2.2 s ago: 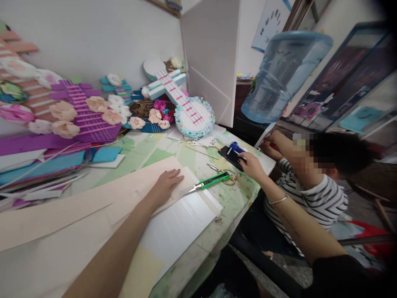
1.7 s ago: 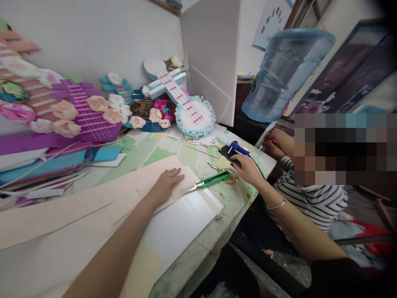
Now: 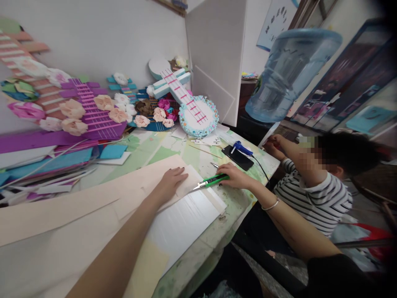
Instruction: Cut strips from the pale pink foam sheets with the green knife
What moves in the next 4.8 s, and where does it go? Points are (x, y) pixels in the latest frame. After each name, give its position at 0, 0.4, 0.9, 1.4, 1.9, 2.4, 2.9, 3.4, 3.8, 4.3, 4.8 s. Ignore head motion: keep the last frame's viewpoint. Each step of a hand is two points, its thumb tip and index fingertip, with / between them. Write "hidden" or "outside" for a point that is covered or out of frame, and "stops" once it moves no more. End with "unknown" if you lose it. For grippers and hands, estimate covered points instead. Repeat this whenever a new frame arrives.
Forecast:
green utility knife: (214, 180) (212, 180) (212, 180) (212, 180) (212, 180) (208, 179) (205, 176) stops
left hand: (182, 178)/(188, 175) (182, 178)/(188, 175) (182, 178)/(188, 176) (182, 178)/(188, 176) (183, 178)/(189, 176) (183, 178)/(189, 176) (182, 178)/(187, 172) (179, 175)/(181, 172) (178, 174)/(180, 175) stops
right hand: (220, 181)/(216, 177) (222, 180)/(216, 177) (222, 179)/(216, 178) (222, 179)/(216, 178) (222, 179)/(215, 178) (218, 177)/(211, 176) (214, 172)/(205, 172) stops

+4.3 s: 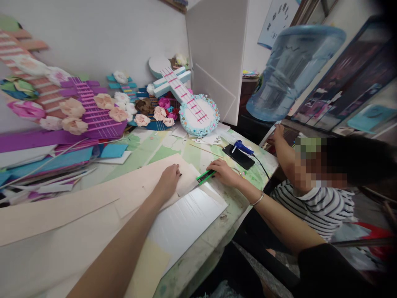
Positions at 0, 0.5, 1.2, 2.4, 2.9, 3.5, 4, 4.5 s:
green utility knife: (206, 175) (206, 176) (206, 176) (207, 179) (207, 180) (211, 182) (209, 182) (212, 183)
right hand: (215, 173)/(206, 172) (215, 174)/(206, 172) (214, 174)/(206, 173) (216, 177)/(207, 175) (216, 178)/(207, 176) (222, 179)/(213, 177) (221, 181)/(211, 177) (225, 181)/(216, 178)

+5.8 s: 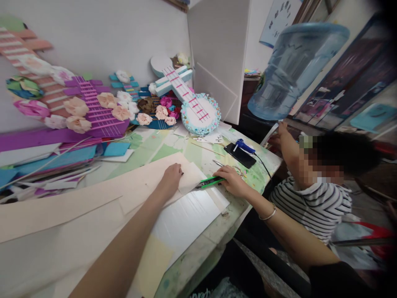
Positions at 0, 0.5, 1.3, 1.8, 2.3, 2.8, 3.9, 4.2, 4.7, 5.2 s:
green utility knife: (211, 181) (214, 183) (214, 184) (211, 182) (215, 182) (213, 184) (214, 185) (211, 185) (213, 188) (213, 189)
right hand: (222, 181)/(213, 177) (226, 181)/(217, 178) (227, 182)/(218, 178) (224, 182)/(215, 178) (228, 181)/(219, 177) (226, 183)/(217, 179) (228, 185)/(218, 181) (224, 185)/(214, 181) (226, 187)/(216, 182) (227, 189)/(218, 185)

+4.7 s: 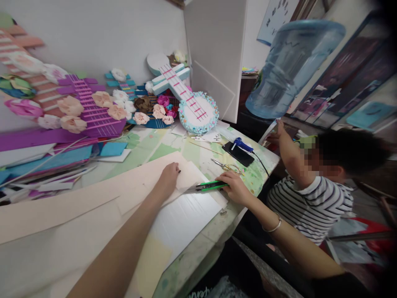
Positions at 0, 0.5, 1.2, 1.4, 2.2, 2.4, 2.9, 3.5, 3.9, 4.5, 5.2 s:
left hand: (180, 169)/(180, 170) (179, 169)/(180, 171) (180, 169)/(180, 170) (181, 168)/(180, 168) (180, 168)/(180, 171) (177, 169)/(179, 172) (177, 169)/(179, 170) (178, 166)/(179, 170) (183, 169)/(178, 168) (187, 176)/(182, 162) (186, 169)/(184, 160)
right hand: (224, 186)/(214, 181) (225, 188)/(216, 183) (226, 188)/(216, 183) (229, 189)/(218, 183) (229, 190)/(218, 185) (229, 190)/(219, 185) (228, 190)/(217, 185) (227, 190)/(217, 185) (226, 191)/(218, 186) (221, 187)/(214, 182) (198, 190)/(192, 170)

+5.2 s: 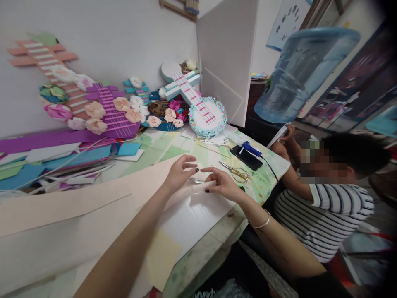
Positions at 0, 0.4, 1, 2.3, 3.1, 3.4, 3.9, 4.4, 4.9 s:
small pale pink foam piece: (200, 196) (199, 201) (202, 204) (192, 149) (190, 142) (199, 132) (163, 142) (161, 144) (159, 146)
left hand: (196, 170)/(194, 161) (185, 184)/(183, 166) (185, 187)/(180, 166) (188, 160)/(177, 152) (188, 131)/(188, 134) (192, 128)/(192, 131) (166, 139)/(165, 141) unknown
right hand: (206, 190)/(201, 171) (210, 206)/(200, 205) (211, 209)/(205, 215) (199, 149)/(197, 144) (227, 162)/(225, 157) (239, 178)/(237, 174) (238, 194)/(235, 186) (228, 192)/(227, 182) (226, 187)/(223, 184)

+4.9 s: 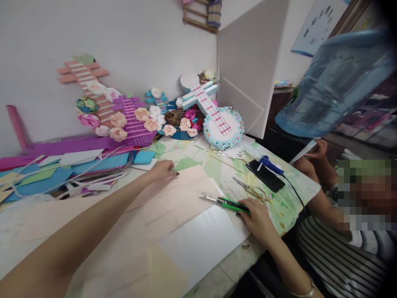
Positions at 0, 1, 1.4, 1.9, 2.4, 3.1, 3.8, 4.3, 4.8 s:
green utility knife: (230, 204) (237, 191) (230, 190) (227, 192) (233, 199) (233, 205) (234, 208) (232, 208) (230, 211)
large pale pink foam sheet: (143, 205) (151, 196) (158, 198) stops
left hand: (176, 170)/(174, 167) (185, 167)/(183, 163) (194, 182)/(188, 179) (191, 180)/(188, 183) (196, 186)/(193, 188) (197, 187)/(198, 182) (211, 196)/(219, 190) stops
right hand: (240, 210)/(237, 206) (250, 193)/(245, 188) (243, 190)/(237, 187) (238, 191)/(230, 188) (243, 197)/(234, 194) (245, 205)/(235, 200) (248, 208)/(239, 203) (246, 208)/(237, 202) (244, 210)/(235, 205)

